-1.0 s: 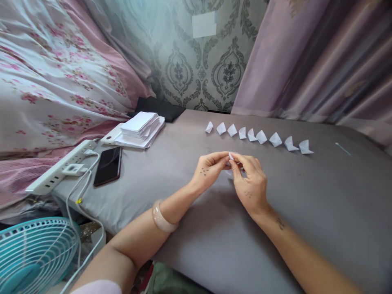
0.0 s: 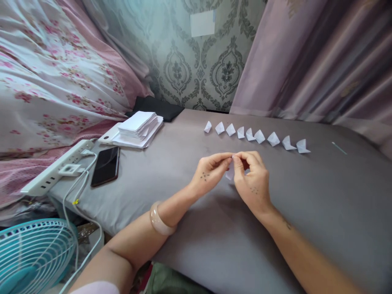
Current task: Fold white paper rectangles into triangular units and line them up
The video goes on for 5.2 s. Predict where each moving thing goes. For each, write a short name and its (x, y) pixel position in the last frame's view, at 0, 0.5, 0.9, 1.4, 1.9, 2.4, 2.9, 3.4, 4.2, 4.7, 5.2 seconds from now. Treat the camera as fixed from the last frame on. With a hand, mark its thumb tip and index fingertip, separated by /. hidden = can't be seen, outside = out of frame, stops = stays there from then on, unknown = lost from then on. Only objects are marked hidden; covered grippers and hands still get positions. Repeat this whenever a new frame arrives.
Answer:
white folded paper: (230, 171) (231, 172) (229, 173) (228, 175) (230, 177) (225, 175) (223, 172) (226, 173) (225, 175) (220, 173) (221, 174)
left hand: (233, 161)/(238, 157) (233, 159)/(234, 157) (231, 158)/(232, 157) (231, 159)/(231, 159) (234, 159)/(236, 159) (227, 155)/(226, 157) (224, 151)/(224, 155) (228, 157)/(226, 158) (226, 156)/(224, 158) (223, 155)/(223, 157) (227, 154)/(226, 155)
right hand: (238, 157)/(234, 159) (234, 155)/(233, 158) (233, 157)/(232, 157) (231, 158)/(228, 159) (233, 157)/(233, 160) (225, 158)/(228, 160) (220, 165)/(222, 160) (226, 159)/(226, 156) (228, 159)/(224, 155) (229, 163)/(219, 154) (235, 168)/(220, 158)

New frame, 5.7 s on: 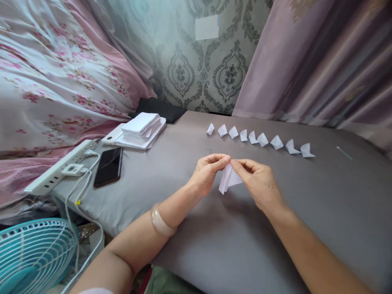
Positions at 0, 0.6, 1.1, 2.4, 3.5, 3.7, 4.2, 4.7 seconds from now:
white folded paper: (228, 176) (232, 182) (223, 175) (246, 161) (243, 162) (238, 166) (235, 169) (231, 169)
left hand: (232, 158)/(230, 161) (235, 161)/(231, 166) (223, 160)/(220, 162) (239, 168)/(234, 169) (238, 168)/(235, 164) (234, 159)/(231, 157) (231, 157)/(229, 160) (232, 157)/(227, 158)
right hand: (230, 161)/(227, 162) (229, 164)/(229, 170) (238, 174)/(226, 157) (245, 156)/(242, 157) (245, 157)/(240, 156) (240, 160)/(235, 160) (240, 161)/(239, 156) (237, 163)/(233, 156)

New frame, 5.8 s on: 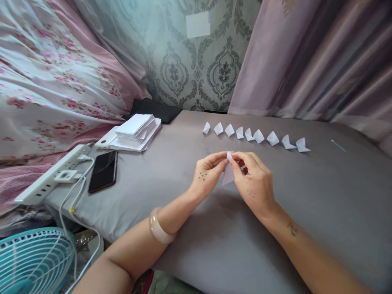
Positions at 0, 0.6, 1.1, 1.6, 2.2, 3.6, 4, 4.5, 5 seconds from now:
left hand: (232, 160)/(232, 154) (233, 162)/(233, 155) (235, 163)/(235, 156) (234, 162)/(234, 158) (234, 162)/(233, 160) (227, 155)/(226, 155) (228, 158)/(228, 160) (228, 159)/(226, 161) (225, 157)/(223, 159)
right hand: (234, 160)/(230, 156) (234, 160)/(230, 156) (233, 158)/(232, 158) (235, 157)/(233, 161) (232, 160)/(230, 161) (225, 160)/(228, 158) (225, 160)/(226, 156) (226, 160)/(226, 156) (226, 162)/(223, 156)

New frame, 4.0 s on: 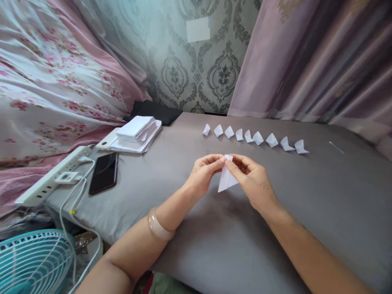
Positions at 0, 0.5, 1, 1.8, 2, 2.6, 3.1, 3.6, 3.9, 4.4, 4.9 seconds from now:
white folded paper: (226, 177) (227, 179) (224, 179) (212, 171) (213, 172) (225, 172) (228, 172) (234, 166) (239, 165) (238, 166) (233, 158)
left hand: (228, 160)/(228, 162) (227, 161)/(225, 163) (224, 159)/(223, 161) (214, 151)/(215, 155) (217, 153)/(218, 156) (230, 155)/(227, 157) (233, 157)/(229, 158) (232, 153)/(230, 156) (239, 160)/(237, 160) (239, 165)/(237, 161) (230, 164)/(232, 159)
right hand: (225, 162)/(225, 158) (226, 162)/(226, 158) (225, 163)/(222, 158) (222, 164)/(211, 151) (224, 163)/(211, 155) (227, 156)/(225, 160) (230, 157)/(229, 162) (238, 154)/(237, 156) (242, 155)/(242, 156) (243, 158)/(240, 158) (229, 163)/(237, 147)

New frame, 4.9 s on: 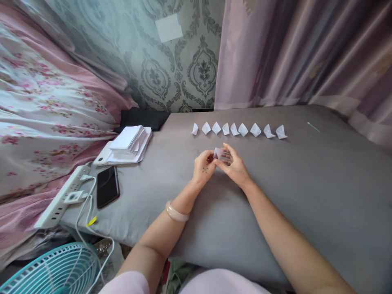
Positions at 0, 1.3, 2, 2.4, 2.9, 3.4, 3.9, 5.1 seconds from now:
white folded paper: (219, 154) (218, 160) (217, 159) (220, 166) (219, 157) (218, 162) (219, 165) (219, 165)
left hand: (217, 160)/(219, 156) (219, 162)/(223, 154) (217, 154)/(218, 153) (223, 158)/(219, 159) (215, 154)/(214, 156) (214, 158)/(214, 161) (213, 163)/(212, 165) (211, 171)/(220, 169)
right hand: (215, 160)/(222, 144) (224, 160)/(216, 151) (223, 156)/(221, 150) (221, 156)/(221, 156) (223, 153)/(221, 157) (223, 159)/(222, 159) (225, 162)/(223, 163) (232, 170)/(220, 170)

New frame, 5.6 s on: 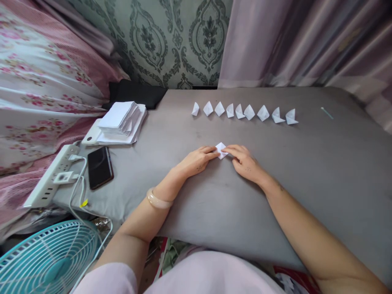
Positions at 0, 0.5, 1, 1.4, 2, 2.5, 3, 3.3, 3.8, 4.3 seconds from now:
left hand: (211, 158)/(222, 155) (207, 156)/(218, 153) (208, 156)/(216, 150) (222, 163)/(222, 151) (221, 162)/(222, 153) (215, 154)/(216, 150) (216, 152)/(217, 152) (216, 152)/(216, 151) (212, 148)/(214, 150) (214, 147)/(214, 149)
right hand: (236, 159)/(220, 151) (233, 160)/(218, 156) (234, 161)/(219, 156) (232, 154)/(220, 146) (232, 158)/(219, 148) (230, 158)/(219, 151) (224, 155)/(218, 149) (224, 154)/(219, 152) (228, 148)/(226, 151) (227, 147)/(227, 151)

